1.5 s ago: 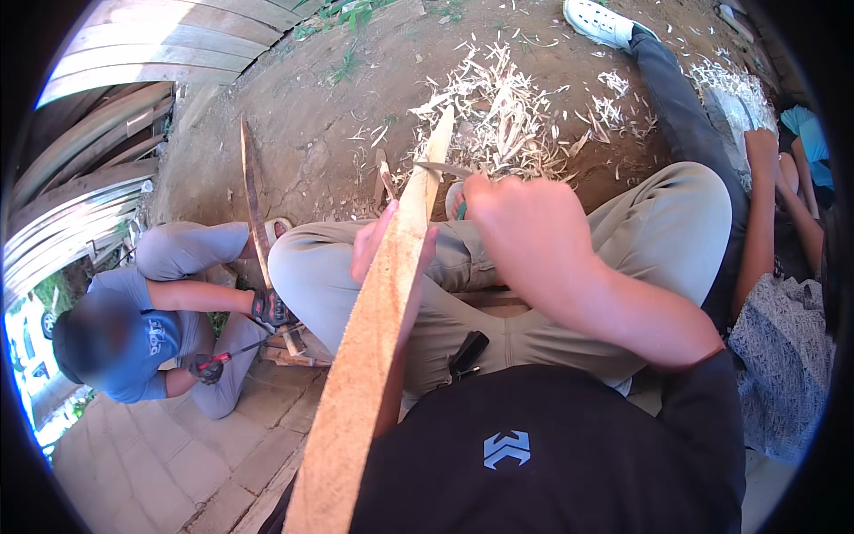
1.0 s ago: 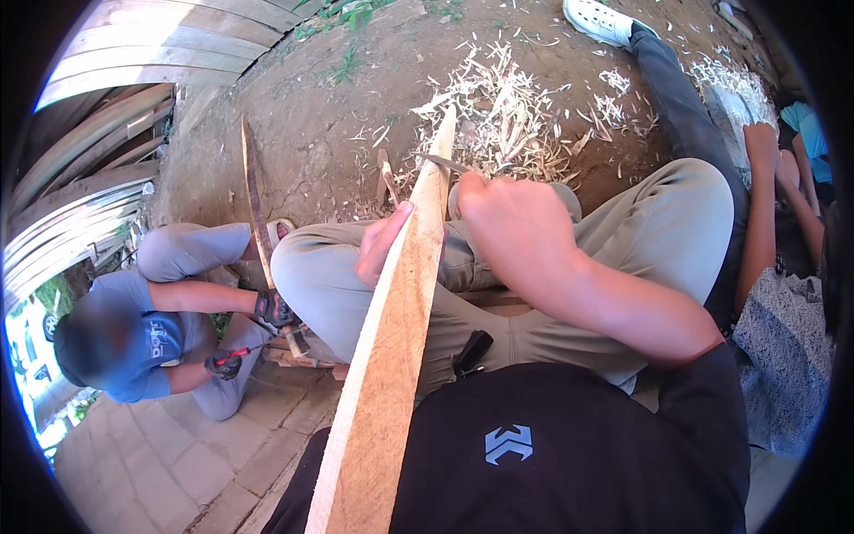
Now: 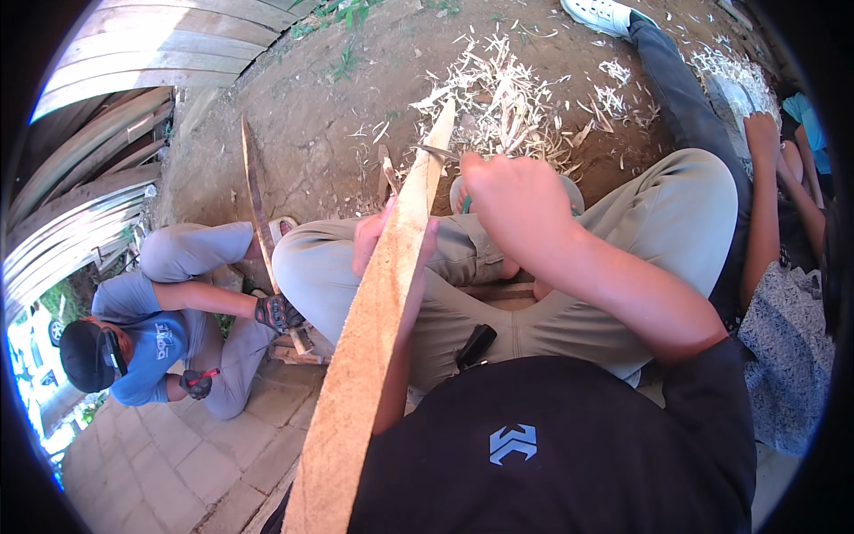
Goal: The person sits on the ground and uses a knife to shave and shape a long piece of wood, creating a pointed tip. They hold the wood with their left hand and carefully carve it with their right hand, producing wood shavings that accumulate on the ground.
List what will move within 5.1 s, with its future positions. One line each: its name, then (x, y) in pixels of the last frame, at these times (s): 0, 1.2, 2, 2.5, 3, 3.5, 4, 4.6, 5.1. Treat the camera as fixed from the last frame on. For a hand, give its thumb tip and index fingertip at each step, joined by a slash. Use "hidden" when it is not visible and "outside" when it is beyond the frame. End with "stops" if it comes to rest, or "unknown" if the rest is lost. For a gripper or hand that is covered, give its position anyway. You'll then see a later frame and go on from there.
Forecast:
long pointed wooden plank: (376, 318) (385, 314) (384, 317) (376, 316) (382, 311) (400, 323) (386, 322) (380, 321) (370, 313)
curved knife with wooden handle: (464, 159) (466, 156) (466, 154) (482, 145) (513, 133) (507, 128) (478, 175) (487, 196) (492, 191)
right hand: (486, 191)/(487, 187) (484, 194)/(482, 188) (479, 190)/(475, 185) (488, 183)/(485, 179) (527, 153)/(526, 153) (521, 144)/(532, 136) (487, 187)/(508, 202) (493, 210)/(518, 222) (499, 202)/(519, 216)

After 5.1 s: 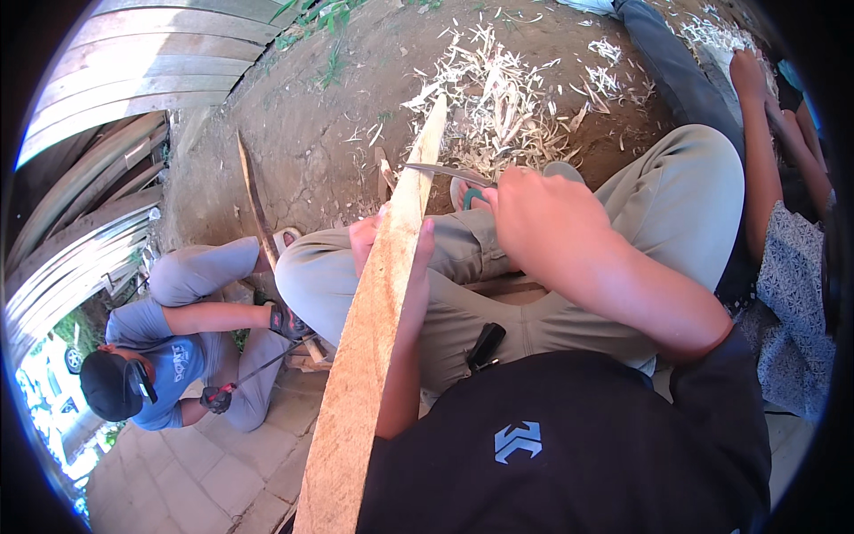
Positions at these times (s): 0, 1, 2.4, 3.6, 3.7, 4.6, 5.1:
long pointed wooden plank: (374, 318) (361, 314) (363, 336) (428, 383) (430, 386) (395, 436) (367, 440)
curved knife with wooden handle: (487, 183) (492, 181) (503, 116) (483, 182) (487, 190) (594, 157) (588, 156)
left hand: (428, 225)/(389, 214) (418, 223)/(377, 209) (429, 227)/(384, 198) (466, 348)/(428, 339) (475, 358)/(433, 345) (448, 355)/(397, 356) (413, 352)/(348, 358)
right hand: (494, 194)/(517, 206) (498, 192)/(516, 203) (495, 120)/(518, 135) (450, 196)/(450, 209) (455, 201)/(456, 212) (563, 167)/(563, 176) (558, 173)/(563, 182)

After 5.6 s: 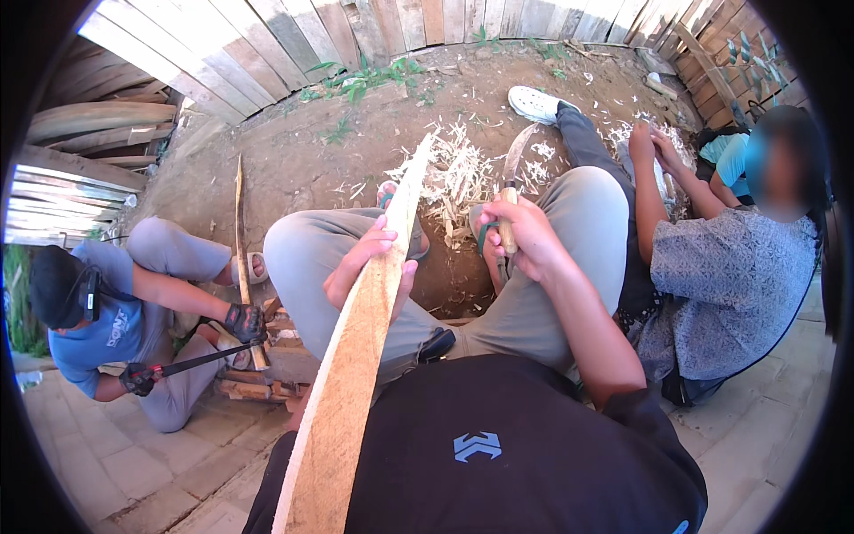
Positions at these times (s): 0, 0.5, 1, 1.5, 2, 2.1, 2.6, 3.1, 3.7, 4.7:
long pointed wooden plank: (358, 334) (338, 328) (323, 343) (340, 352) (373, 326) (371, 317) (376, 325) (364, 334) (363, 339) (352, 300)
curved knife with wooden handle: (508, 187) (511, 195) (495, 216) (498, 216) (483, 200) (470, 200) (461, 198) (463, 212) (449, 232) (440, 232)
left hand: (407, 261)/(385, 240) (387, 250)/(363, 228) (373, 245)/(347, 225) (397, 255)/(366, 236) (416, 263)/(394, 242) (412, 262)/(390, 241) (420, 283)/(391, 266) (403, 291)/(380, 273) (404, 295)/(376, 277) (396, 267)/(367, 256)
right hand: (489, 206)/(493, 206) (492, 215)/(497, 213) (478, 241)/(486, 240) (486, 246)/(497, 245) (486, 203)/(483, 223) (476, 201)/(476, 223) (464, 198)/(464, 221) (465, 214)/(464, 237) (455, 233)/(466, 234) (451, 236)/(460, 240)

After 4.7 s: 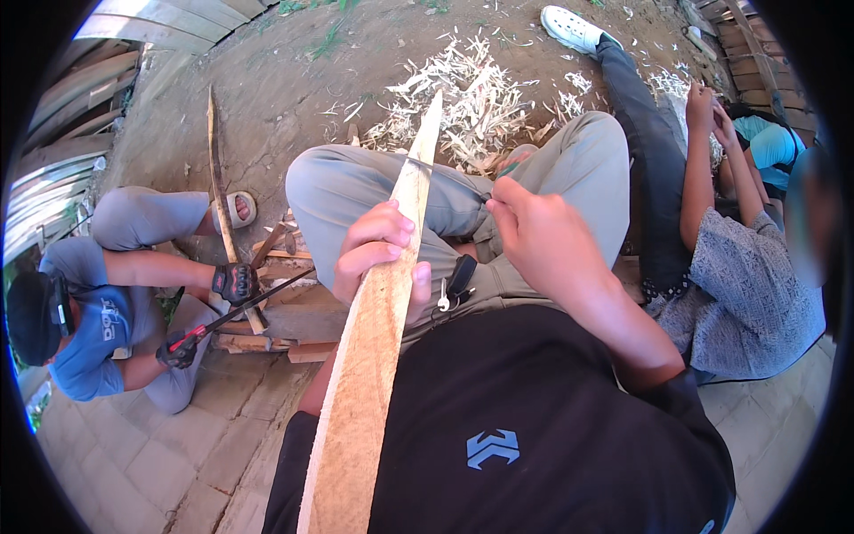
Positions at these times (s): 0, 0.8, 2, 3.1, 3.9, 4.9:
long pointed wooden plank: (376, 312) (335, 319) (415, 311) (392, 337) (423, 309) (435, 297)
curved knife with wooden handle: (482, 196) (447, 207) (508, 194) (550, 212) (514, 178) (517, 171)
left hand: (432, 259)/(392, 249) (395, 251)/(354, 245) (477, 255)/(439, 235) (461, 249)/(427, 243) (480, 251)/(450, 232) (495, 258)/(465, 231)
right hand: (498, 205)/(507, 209) (461, 221)/(472, 222) (521, 203)/(528, 203) (561, 226)/(562, 220) (530, 190)/(529, 181) (528, 181)/(530, 187)

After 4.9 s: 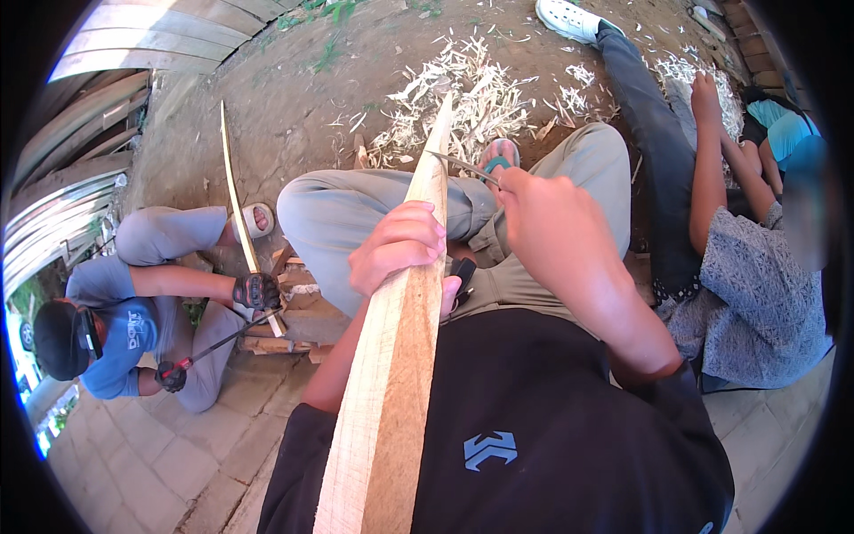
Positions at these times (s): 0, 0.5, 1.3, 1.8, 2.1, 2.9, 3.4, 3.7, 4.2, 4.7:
curved knife with wooden handle: (495, 182) (491, 182) (472, 158) (474, 153) (472, 150) (488, 163) (474, 154) (472, 169) (473, 179) (476, 172)
left hand: (464, 274)/(428, 252) (459, 276)/(423, 250) (459, 273)/(422, 248) (458, 271)/(421, 246) (454, 267)/(419, 245) (453, 264)/(415, 242) (449, 264)/(410, 243) stops
right hand: (505, 192)/(511, 196) (499, 200)/(507, 195) (486, 178)/(494, 180) (487, 167)/(489, 167) (481, 162)/(483, 161) (501, 180)/(504, 177) (494, 174)/(494, 170) (487, 193)/(487, 186) (492, 210)/(491, 204) (497, 208)/(497, 194)

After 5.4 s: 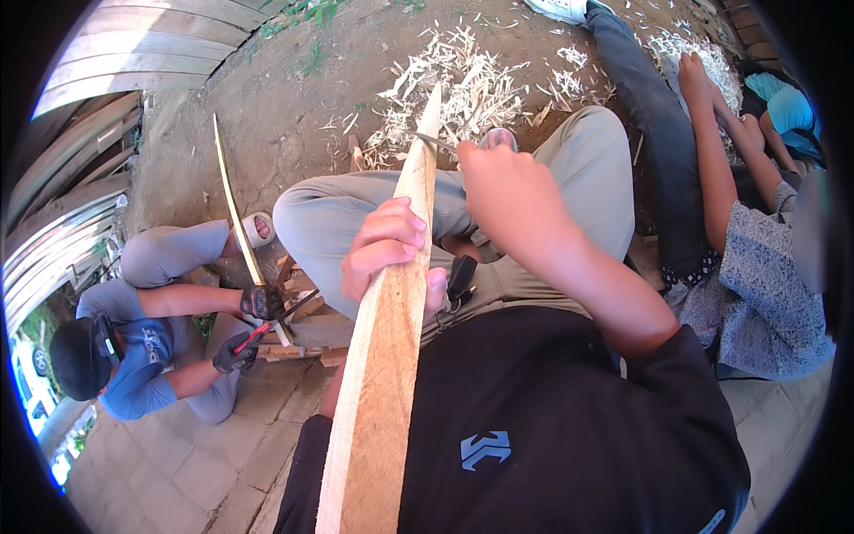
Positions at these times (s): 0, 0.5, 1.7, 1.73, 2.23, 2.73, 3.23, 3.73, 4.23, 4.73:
long pointed wooden plank: (391, 310) (391, 317) (385, 326) (387, 325) (381, 322) (385, 327) (383, 321) stops
curved knife with wooden handle: (460, 152) (463, 153) (460, 134) (463, 138) (462, 141) (462, 146) (457, 147) (451, 146) (460, 147) (472, 151)
right hand: (482, 184)/(482, 175) (477, 188)/(477, 181) (474, 163)/(474, 159) (476, 160)/(476, 157) (480, 167)/(479, 163) (474, 171)/(475, 166) (472, 168)/(471, 163) (467, 165)/(466, 162) (475, 167)/(474, 163) (490, 168)/(487, 163)

